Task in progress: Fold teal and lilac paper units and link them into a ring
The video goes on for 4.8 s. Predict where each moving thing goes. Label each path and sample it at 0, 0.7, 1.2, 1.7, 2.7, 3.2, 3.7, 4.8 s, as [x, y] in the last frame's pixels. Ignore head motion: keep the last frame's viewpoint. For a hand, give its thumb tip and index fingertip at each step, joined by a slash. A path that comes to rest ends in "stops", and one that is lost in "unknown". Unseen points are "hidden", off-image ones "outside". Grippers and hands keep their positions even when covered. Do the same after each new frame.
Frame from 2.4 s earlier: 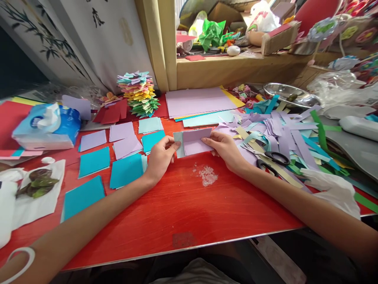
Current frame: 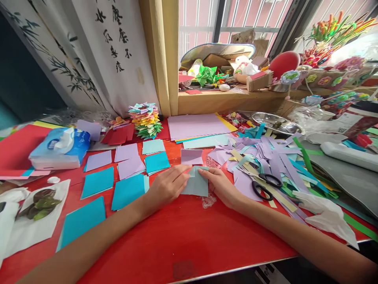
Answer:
left hand: [186, 180]/[192, 178] [188, 187]/[197, 183] [188, 185]/[194, 182] [193, 174]/[193, 180] [193, 174]/[192, 181] [192, 174]/[190, 182] [192, 173]/[191, 181] [188, 169]/[189, 176]
right hand: [199, 169]/[192, 174] [198, 172]/[195, 179] [197, 176]/[194, 179] [195, 180]/[191, 171] [196, 173]/[197, 181] [197, 171]/[199, 180] [191, 180]/[196, 188] [197, 177]/[188, 168]

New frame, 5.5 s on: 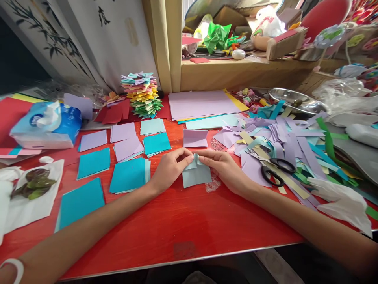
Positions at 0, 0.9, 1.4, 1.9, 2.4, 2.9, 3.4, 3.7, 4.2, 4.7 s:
pale teal origami paper: [196, 172] [196, 170] [196, 172] [193, 176] [199, 162] [204, 151] [202, 158] [200, 163] [200, 163] [201, 166]
left hand: [195, 156]/[194, 161] [194, 153]/[195, 159] [196, 155]/[196, 161] [195, 155]/[193, 161] [190, 148]/[188, 155] [196, 155]/[194, 160] [196, 153]/[196, 159] [194, 150]/[195, 158] [195, 151]/[195, 159] [195, 154]/[196, 161]
right hand: [200, 157]/[191, 153] [198, 157]/[189, 156] [196, 159]/[191, 149] [194, 164]/[195, 169] [205, 149]/[203, 155] [201, 155]/[200, 154] [203, 151]/[197, 154] [205, 155]/[195, 147] [206, 150]/[195, 148] [201, 156]/[192, 159]

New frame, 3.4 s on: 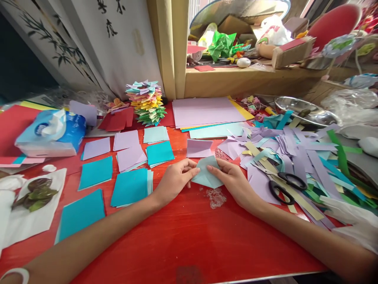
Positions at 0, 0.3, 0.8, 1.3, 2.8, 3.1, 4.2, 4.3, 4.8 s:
pale teal origami paper: [207, 172] [205, 177] [205, 178] [206, 181] [206, 192] [208, 197] [208, 160] [206, 160] [205, 166]
left hand: [201, 167]/[201, 172] [198, 164]/[199, 171] [200, 165]/[200, 172] [200, 168]/[200, 174] [204, 175]/[200, 179] [203, 179]/[200, 186] [200, 166]/[198, 173] [202, 170]/[198, 175] [203, 169]/[201, 171]
right hand: [209, 165]/[202, 167] [210, 169]/[200, 159] [211, 164]/[199, 160] [206, 171]/[196, 173] [202, 179]/[214, 189] [202, 184]/[214, 194] [206, 166]/[209, 175] [206, 167]/[206, 174] [205, 171]/[199, 171]

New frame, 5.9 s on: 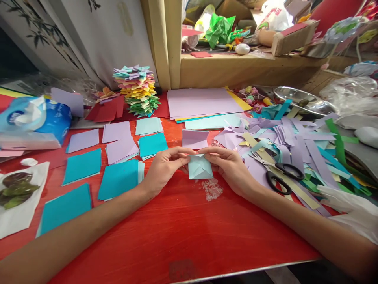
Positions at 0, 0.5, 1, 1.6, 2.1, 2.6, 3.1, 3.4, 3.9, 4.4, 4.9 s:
pale teal origami paper: [200, 167] [200, 168] [200, 171] [197, 170] [198, 173] [197, 177] [195, 170] [198, 165] [194, 160] [196, 160] [196, 156]
left hand: [192, 156]/[197, 154] [192, 155]/[195, 157] [195, 158]/[193, 161] [196, 159]/[195, 162] [197, 162]/[193, 165] [197, 160]/[194, 165] [195, 157]/[191, 165] [194, 157]/[195, 158] [195, 159]/[195, 155] [192, 158]/[194, 155] [187, 154]/[189, 157]
right hand: [206, 154]/[198, 152] [204, 157]/[198, 157] [203, 157]/[198, 155] [202, 158]/[198, 163] [200, 160]/[198, 167] [197, 165]/[196, 172] [195, 165]/[197, 173] [200, 155]/[196, 161] [200, 157]/[194, 157] [200, 158]/[195, 156] [207, 156]/[205, 158]

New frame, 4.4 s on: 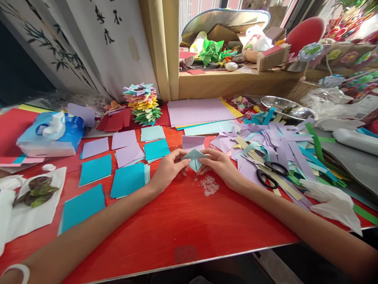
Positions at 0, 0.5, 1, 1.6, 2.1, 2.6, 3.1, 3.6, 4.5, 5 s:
pale teal origami paper: [195, 160] [195, 157] [199, 153] [193, 164] [195, 171] [193, 167] [196, 160] [196, 159] [196, 162] [194, 163]
right hand: [198, 159]/[194, 157] [204, 156]/[202, 158] [197, 159]/[195, 163] [197, 161]/[197, 168] [197, 165]/[199, 172] [197, 166]/[196, 170] [202, 158]/[201, 156] [201, 157]/[197, 159] [199, 162]/[196, 154] [198, 161]/[197, 165]

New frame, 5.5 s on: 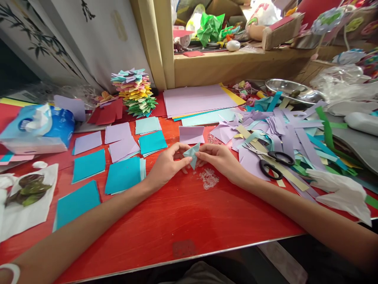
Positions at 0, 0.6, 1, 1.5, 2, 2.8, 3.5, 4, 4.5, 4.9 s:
left hand: [194, 157]/[193, 152] [195, 162]/[203, 149] [193, 159]/[196, 151] [193, 154]/[194, 149] [186, 147]/[192, 149] [193, 155]/[195, 151] [185, 155]/[195, 150] [188, 150]/[189, 156] stops
right hand: [195, 153]/[194, 159] [196, 154]/[193, 159] [196, 154]/[191, 160] [193, 157]/[186, 157] [192, 154]/[187, 153] [197, 154]/[195, 154] [192, 160]/[188, 162] [193, 157]/[188, 158] [192, 160]/[188, 163] [192, 161]/[189, 164]

